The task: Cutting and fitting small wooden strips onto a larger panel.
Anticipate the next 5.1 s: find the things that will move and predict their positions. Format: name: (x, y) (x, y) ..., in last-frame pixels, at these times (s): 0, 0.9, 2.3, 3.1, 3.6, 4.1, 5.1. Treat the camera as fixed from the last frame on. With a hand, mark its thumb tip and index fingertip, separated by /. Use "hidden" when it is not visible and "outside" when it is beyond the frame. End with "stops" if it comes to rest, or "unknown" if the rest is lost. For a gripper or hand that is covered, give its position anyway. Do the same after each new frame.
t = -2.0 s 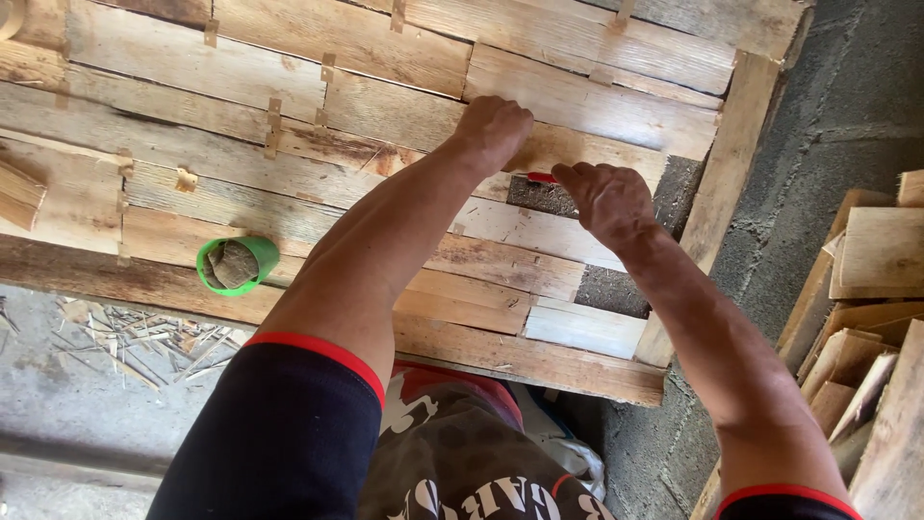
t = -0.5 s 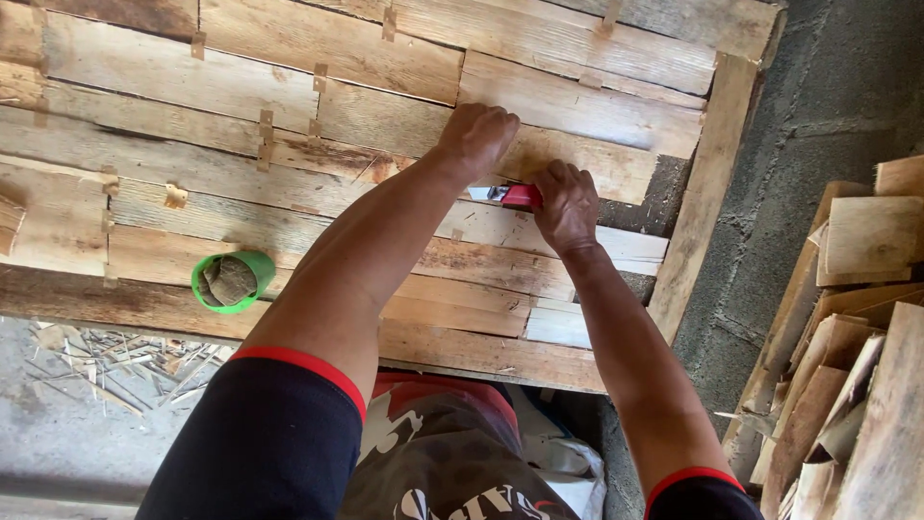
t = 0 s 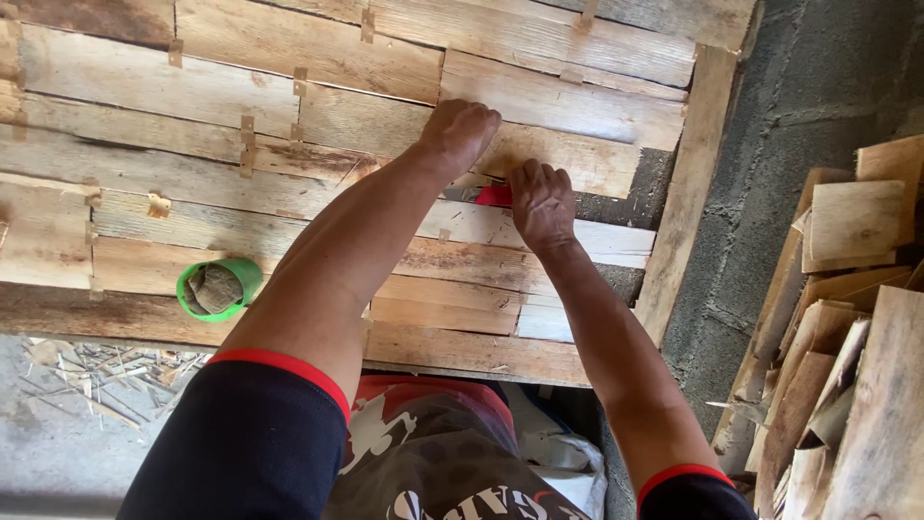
red utility knife: (494, 195) (491, 210) (455, 267) (465, 258) stops
small piece of brown paper tape: (159, 205) (159, 205) (159, 205) (159, 205) (159, 205) (159, 205) (97, 227)
left hand: (475, 129)/(478, 135) (475, 138)/(478, 133) (492, 117)/(484, 129) (516, 177)/(519, 131) (524, 181)/(512, 128) (518, 178)/(509, 130) (144, 214)/(139, 212)
right hand: (520, 179)/(517, 178) (501, 196)/(496, 181) (468, 256)/(475, 244) (571, 180)/(595, 151) (589, 166)/(633, 132) (589, 170)/(632, 133) (358, 280)/(357, 248)

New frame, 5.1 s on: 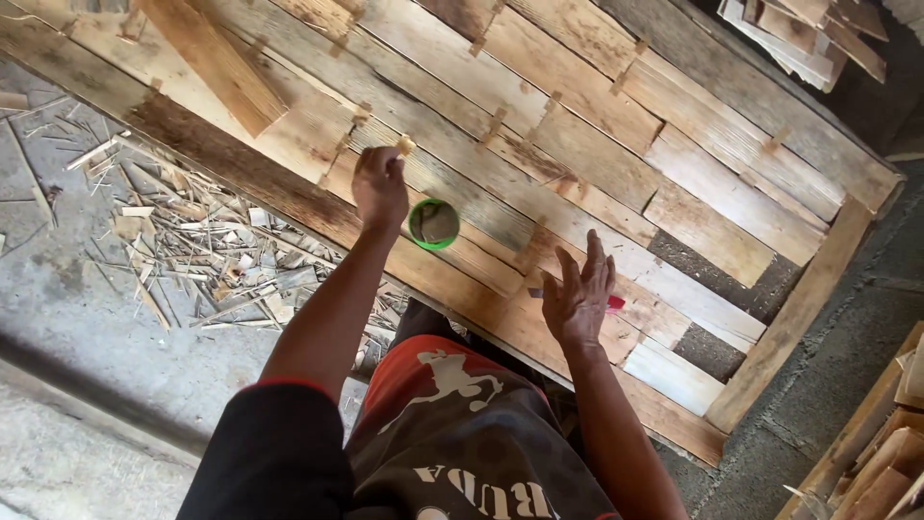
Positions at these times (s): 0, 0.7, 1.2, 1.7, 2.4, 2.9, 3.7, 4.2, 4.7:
small piece of brown paper tape: (403, 147) hidden hidden hidden (448, 225) (451, 220) (458, 221) (448, 225) (438, 224)
left hand: (395, 156)/(394, 152) (406, 140)/(402, 145) (421, 209)/(424, 210) (423, 234)/(432, 215) (452, 224)/(438, 203) (444, 216)/(428, 198) (442, 212)/(416, 190) (449, 222)/(438, 196) (447, 218)/(424, 189)
right hand: (543, 274)/(561, 248) (523, 264)/(533, 244) (435, 211)/(433, 202) (439, 226)/(440, 228) (463, 230)/(468, 232) (466, 226)/(473, 234) (470, 226)/(476, 230) (462, 228)/(469, 235) (470, 257)/(461, 217)

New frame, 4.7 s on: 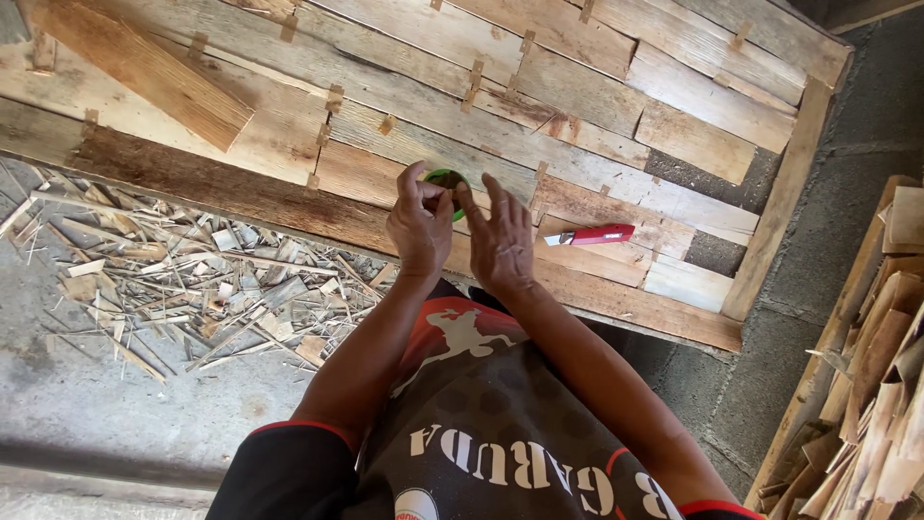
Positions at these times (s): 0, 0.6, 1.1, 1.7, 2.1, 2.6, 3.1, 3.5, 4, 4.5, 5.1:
small piece of brown paper tape: (449, 198) (452, 186) (572, 177) (655, 147) (652, 140) (653, 118) (636, 97) (633, 92) (630, 92) stops
left hand: (447, 190)/(421, 164) (443, 190)/(416, 168) (571, 183)/(556, 149) (636, 146)/(642, 123) (633, 155)/(631, 110) (631, 148)/(632, 103) (633, 146)/(632, 101) stops
right hand: (480, 224)/(465, 185) (477, 220)/(485, 180) (582, 186)/(574, 186) (669, 148)/(662, 148) (660, 141)/(658, 141) (661, 116)/(657, 120) (637, 90)/(645, 93) (631, 85)/(641, 87) (628, 84)/(639, 88) (629, 88)/(644, 87) (626, 82)/(649, 86)

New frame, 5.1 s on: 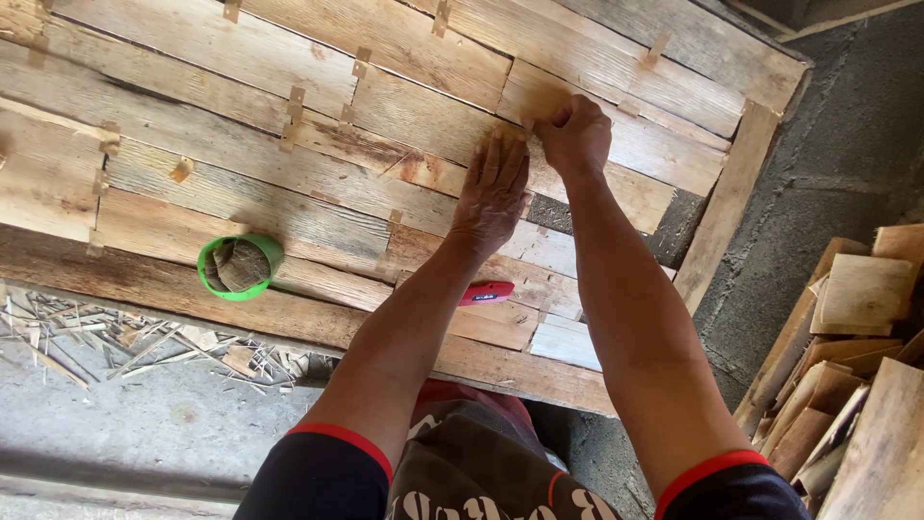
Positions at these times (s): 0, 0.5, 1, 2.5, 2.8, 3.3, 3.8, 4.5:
left hand: (531, 196)/(524, 145) (533, 194)/(524, 144) (534, 196)/(523, 142) (534, 195)/(525, 144) (534, 195)/(524, 145) (536, 193)/(526, 145) (534, 194)/(528, 146) (487, 260)/(473, 225)
right hand: (529, 122)/(557, 128) (528, 130)/(559, 130) (540, 121)/(557, 129) (530, 119)/(559, 129) (529, 121)/(559, 132) (532, 132)/(558, 128) (584, 202)/(588, 182) (592, 228)/(591, 202)

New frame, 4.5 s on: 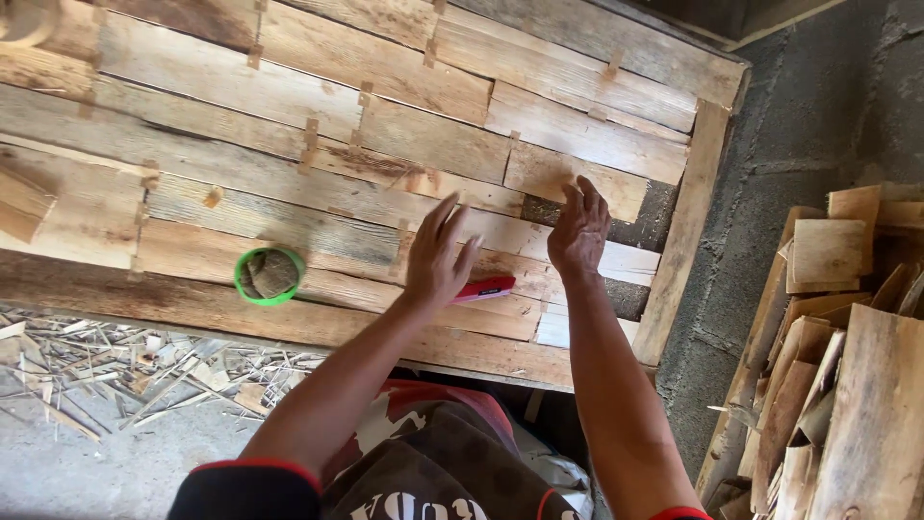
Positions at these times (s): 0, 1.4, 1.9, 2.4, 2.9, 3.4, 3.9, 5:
small piece of brown paper tape: (212, 196) (232, 198) (255, 265) (267, 292) (292, 282) (290, 277) (302, 282) (272, 292)
left hand: (479, 237)/(463, 206) (232, 204)/(229, 212) (233, 264)/(246, 263) (239, 294)/(248, 287) (247, 294)/(233, 265) (289, 275)/(253, 259) (289, 268)/(262, 257) (268, 286)/(225, 271)
right hand: (572, 209)/(567, 186) (348, 297)/(345, 279) (279, 277)/(277, 260) (274, 291)/(277, 287) (300, 282)/(309, 265) (287, 277)/(310, 261) (302, 282)/(317, 273) (312, 311)/(281, 275)

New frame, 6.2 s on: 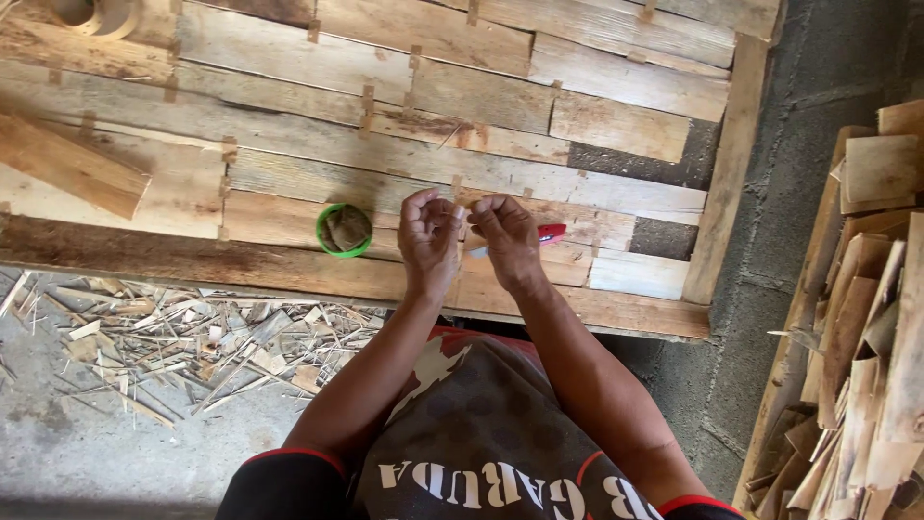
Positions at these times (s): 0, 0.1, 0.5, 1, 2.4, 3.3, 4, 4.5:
small piece of brown paper tape: (466, 212) (498, 190) (566, 146) (542, 139) (533, 139) stops
left hand: (458, 209)/(438, 193) (482, 203)/(462, 183) (525, 184)/(530, 152) (524, 174)/(529, 144) (534, 177)/(532, 137) stops
right hand: (478, 206)/(475, 208) (510, 194)/(508, 196) (573, 139)/(572, 140) (547, 138)/(554, 137) (541, 125)/(554, 120) (532, 129)/(551, 114) (535, 136)/(555, 115) (542, 123)/(554, 118)

